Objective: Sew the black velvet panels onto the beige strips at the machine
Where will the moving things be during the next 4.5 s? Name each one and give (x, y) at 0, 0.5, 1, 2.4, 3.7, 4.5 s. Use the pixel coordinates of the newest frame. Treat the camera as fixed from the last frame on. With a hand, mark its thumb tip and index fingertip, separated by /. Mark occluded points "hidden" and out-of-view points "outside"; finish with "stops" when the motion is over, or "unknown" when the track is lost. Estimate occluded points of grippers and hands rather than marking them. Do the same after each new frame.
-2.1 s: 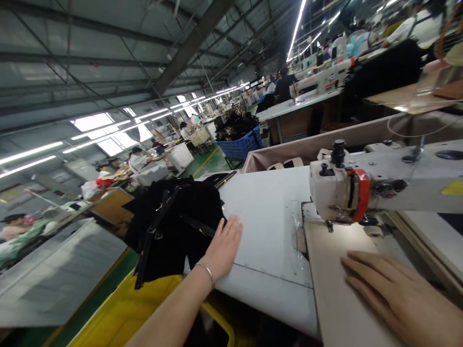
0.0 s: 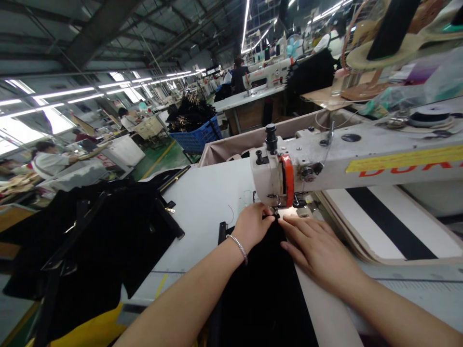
black velvet panel with zipper: (262, 289) (262, 291) (263, 293) (251, 249) (242, 189) (240, 186)
beige strip: (317, 294) (317, 293) (318, 298) (302, 256) (295, 214) (294, 212)
left hand: (273, 218)/(271, 218) (275, 229)/(279, 224) (274, 234)/(280, 225) (290, 307)/(298, 288) (270, 223)/(278, 221) (266, 217)/(277, 216)
right hand: (286, 245)/(280, 223) (287, 247)/(281, 226) (289, 246)/(281, 227) (314, 330)/(299, 308) (289, 236)/(282, 222) (288, 232)/(281, 218)

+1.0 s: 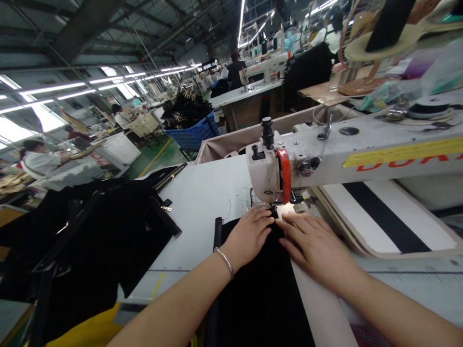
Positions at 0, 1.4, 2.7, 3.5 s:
black velvet panel with zipper: (260, 289) (249, 246) (239, 186) (237, 183)
beige strip: (315, 292) (299, 251) (292, 210) (291, 208)
left hand: (271, 230)/(277, 222) (287, 302)/(294, 283) (267, 219)/(275, 218) (263, 214)/(274, 212)
right hand: (286, 242)/(278, 223) (311, 324)/(295, 302) (286, 232)/(279, 218) (285, 229)/(278, 214)

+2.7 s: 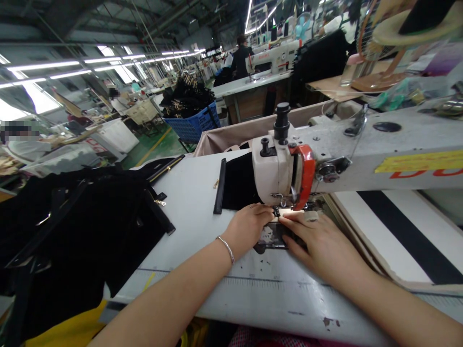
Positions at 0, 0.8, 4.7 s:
beige strip: (405, 234) (405, 234) (288, 262)
left hand: (269, 221)/(277, 220) (264, 215)/(276, 214) (130, 234)/(136, 215)
right hand: (289, 237)/(282, 221) (288, 233)/(281, 217) (290, 268)/(284, 240)

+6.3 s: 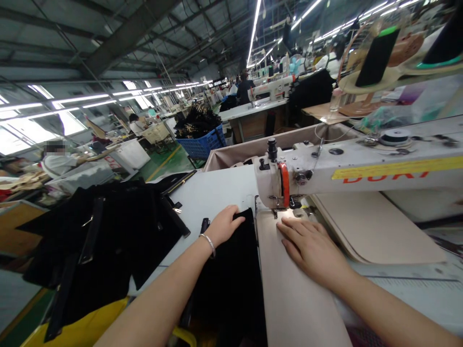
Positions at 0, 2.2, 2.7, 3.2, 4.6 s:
black velvet panel with zipper: (231, 280) (257, 264) (259, 265) (251, 241) (244, 189)
beige strip: (297, 284) (305, 268) (307, 272) (299, 251) (293, 216)
left hand: (242, 217)/(238, 218) outside/(293, 324) (287, 300)/(294, 268) (284, 286)/(290, 268) (270, 223)/(277, 220)

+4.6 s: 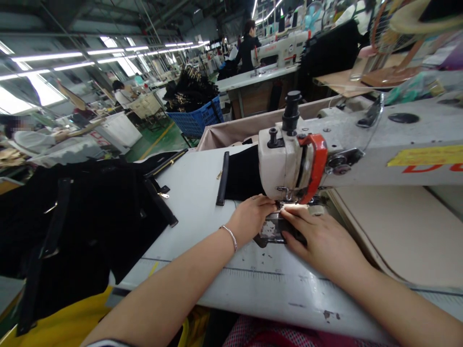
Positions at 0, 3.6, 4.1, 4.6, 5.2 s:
black velvet panel with zipper: (154, 164) (154, 164) (144, 163) (156, 162) (234, 254)
beige strip: (405, 231) hidden hidden hidden (306, 300)
left hand: (271, 215)/(279, 212) (180, 225)/(191, 203) (162, 170)/(157, 165) (122, 172)/(115, 160) (252, 205)/(253, 198)

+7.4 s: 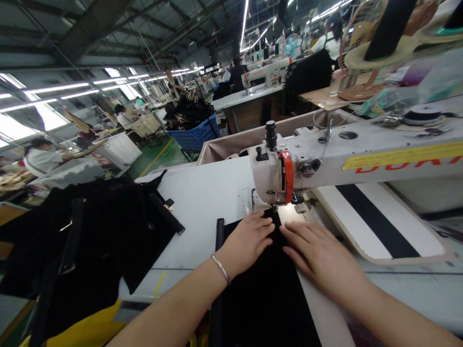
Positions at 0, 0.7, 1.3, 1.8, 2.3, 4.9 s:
black velvet panel with zipper: (262, 289) (255, 277) (250, 245) (247, 218) (242, 200) (234, 165)
beige strip: (318, 294) (310, 272) (302, 251) (296, 231) (291, 217) hidden
beige strip with black stripe: (375, 220) (375, 220) (375, 220) (375, 220) (375, 220) (366, 214)
left hand: (276, 252)/(280, 237) (283, 299)/(297, 269) (285, 292)/(294, 273) (277, 280)/(289, 276) (272, 245)/(282, 239) (250, 187)/(251, 184)

